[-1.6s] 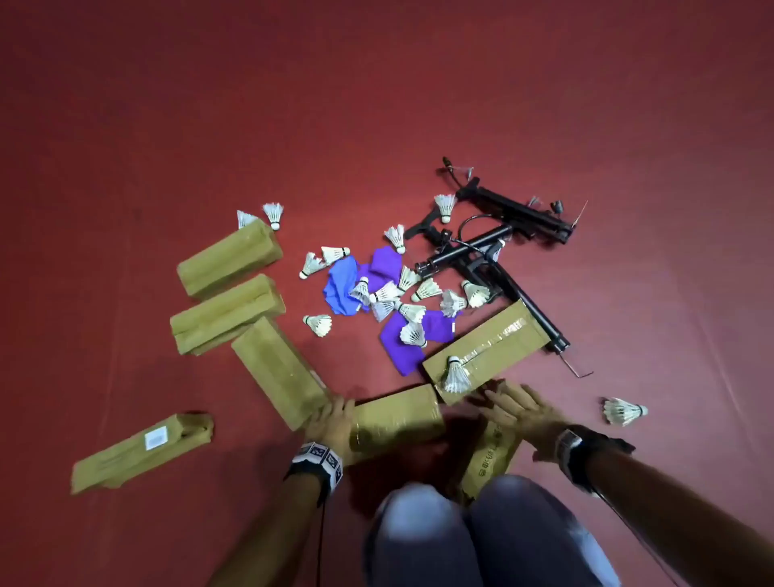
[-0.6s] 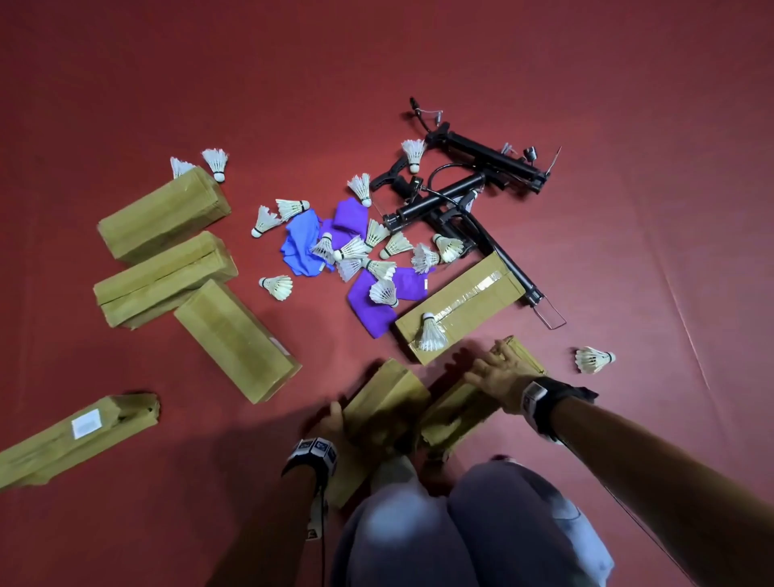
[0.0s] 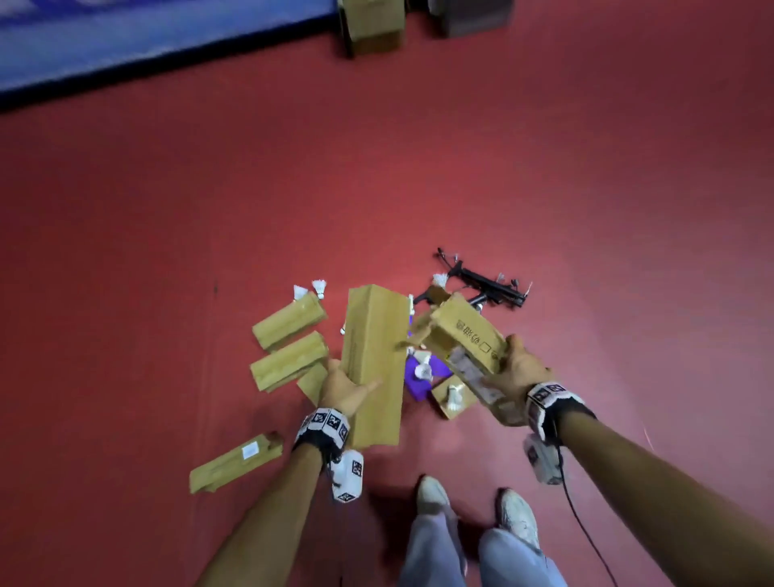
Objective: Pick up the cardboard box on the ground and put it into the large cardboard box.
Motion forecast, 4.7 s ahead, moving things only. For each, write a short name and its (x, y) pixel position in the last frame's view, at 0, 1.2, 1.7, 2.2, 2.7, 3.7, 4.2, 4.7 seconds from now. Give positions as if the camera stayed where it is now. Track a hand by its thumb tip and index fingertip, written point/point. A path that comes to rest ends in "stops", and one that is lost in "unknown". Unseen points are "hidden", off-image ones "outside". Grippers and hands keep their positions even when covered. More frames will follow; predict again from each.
long narrow cardboard box: (375, 363) outside outside outside outside outside outside outside
torn cardboard box with shipping label: (478, 353) outside outside outside outside outside outside outside
left hand: (382, 381)/(348, 368) outside outside outside outside outside outside outside
right hand: (476, 381)/(504, 353) outside outside outside outside outside outside outside

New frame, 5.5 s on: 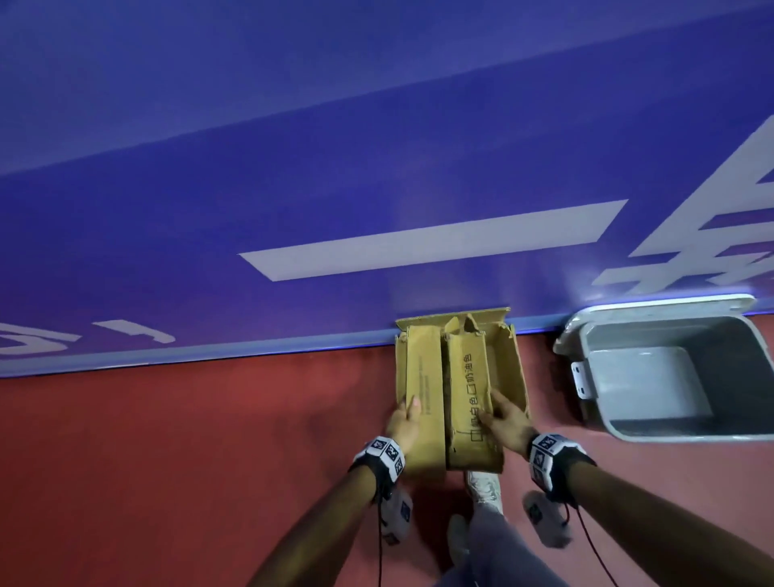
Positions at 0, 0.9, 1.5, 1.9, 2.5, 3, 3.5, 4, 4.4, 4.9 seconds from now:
long narrow cardboard box: (424, 397) (423, 375) (430, 373) (421, 375) (426, 380) (422, 379) (419, 382) (420, 380) (421, 378) (422, 397)
torn cardboard box with shipping label: (469, 395) (458, 387) (467, 387) (456, 388) (466, 392) (453, 397) (447, 396) (447, 403) stops
left hand: (417, 399)/(409, 402) (421, 391)/(410, 366) (417, 393)/(424, 366) (407, 406)/(425, 386) (419, 407)/(431, 393) (435, 408)/(439, 396) (423, 406)/(420, 394) (419, 418)/(424, 414) (429, 406)/(428, 402) (443, 335)/(446, 324)
right hand: (476, 415)/(480, 389) (455, 380)/(459, 371) (461, 385)/(467, 375) (457, 384)/(461, 374) (478, 395)/(480, 378) (453, 393)/(456, 382) (451, 398)/(453, 380) (451, 406)/(460, 400) (455, 397)/(467, 400) (462, 333)/(463, 325)

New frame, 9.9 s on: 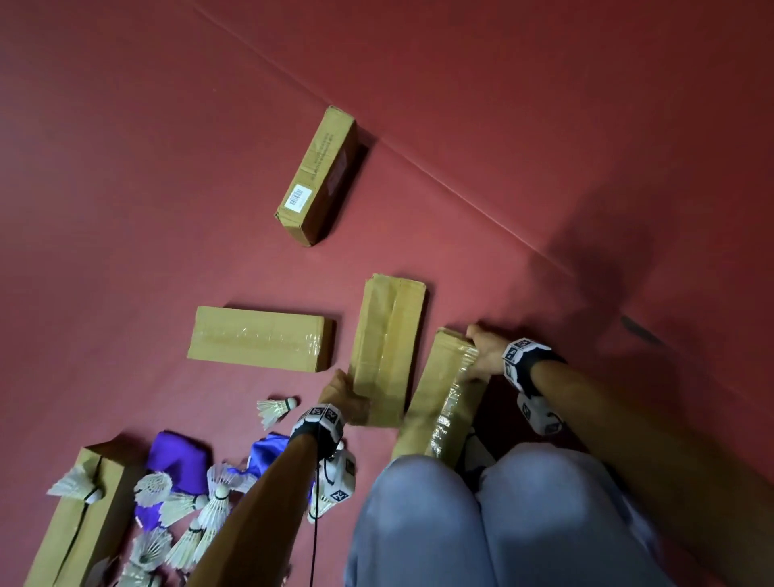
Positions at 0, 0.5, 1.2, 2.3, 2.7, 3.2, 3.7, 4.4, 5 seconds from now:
long taped cardboard box: (387, 350) (422, 316) hidden hidden hidden hidden hidden hidden hidden
long taped cardboard box: (441, 397) (626, 305) hidden hidden hidden hidden hidden hidden hidden
left hand: (371, 404)/(343, 387) (423, 408)/(335, 373) unknown
right hand: (458, 380)/(468, 343) (659, 319)/(724, 270) unknown

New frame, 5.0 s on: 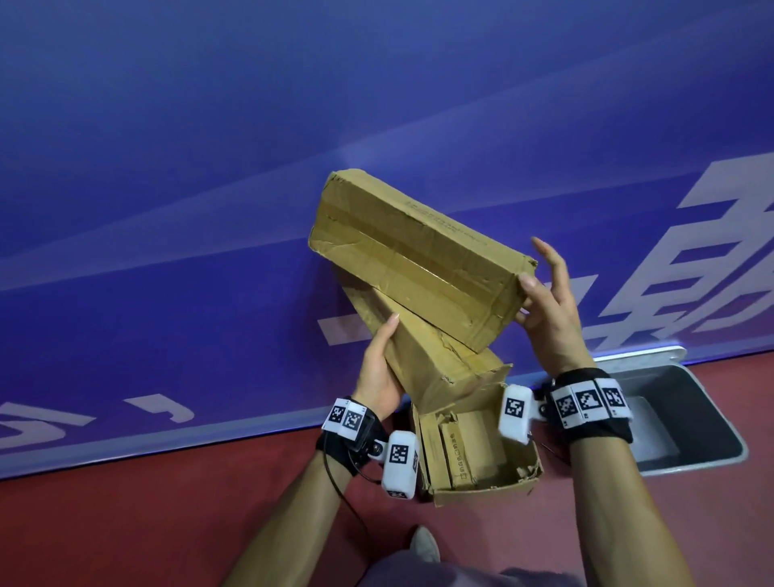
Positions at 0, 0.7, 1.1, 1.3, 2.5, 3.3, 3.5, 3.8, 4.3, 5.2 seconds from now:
long taped cardboard box: (417, 347) (438, 350) (461, 346) (489, 342) (497, 379) (491, 435) (487, 434) (484, 435) (479, 442) (471, 446)
long taped cardboard box: (421, 258) (514, 294) (551, 292) (606, 321) (542, 385) (521, 428) (516, 419) (508, 423) (500, 429) (490, 438)
left hand: (403, 319)/(421, 323) (449, 354)/(463, 348) (488, 353)/(490, 350) (518, 360)/(493, 350) (500, 373)/(485, 380) (498, 439)/(484, 440) (495, 438)/(478, 436) (486, 442)/(477, 436) (480, 448)/(473, 442) (461, 448)/(454, 453)
right hand: (521, 277)/(527, 249) (579, 386)/(551, 346) (606, 343)/(556, 349) (618, 416)/(578, 356) (531, 420)/(550, 408) (517, 426)/(521, 442) (511, 416)/(521, 436) (507, 422)/(514, 437) (494, 421)/(503, 436) (487, 435)/(495, 442)

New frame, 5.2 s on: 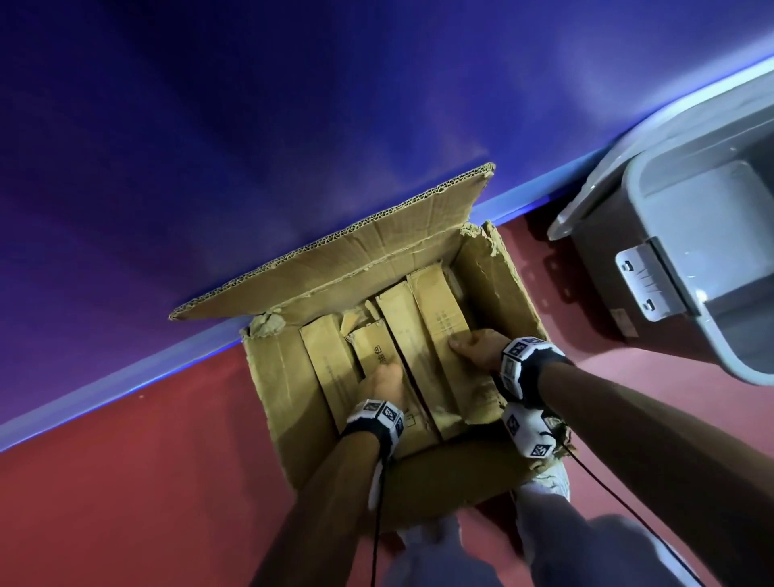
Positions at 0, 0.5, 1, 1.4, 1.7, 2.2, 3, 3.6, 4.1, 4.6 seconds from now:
long taped cardboard box: (455, 343) (449, 340) (447, 341) (450, 336) (469, 337) (496, 378) (496, 378) hidden hidden hidden
left hand: (401, 372)/(390, 378) (412, 373)/(415, 360) (393, 389)/(411, 355) (380, 400)/(409, 363) (403, 394)/(420, 352) unknown
right hand: (448, 340)/(466, 342) (433, 347)/(466, 310) (430, 356)/(477, 314) (436, 363)/(477, 329) (454, 357)/(487, 339) unknown

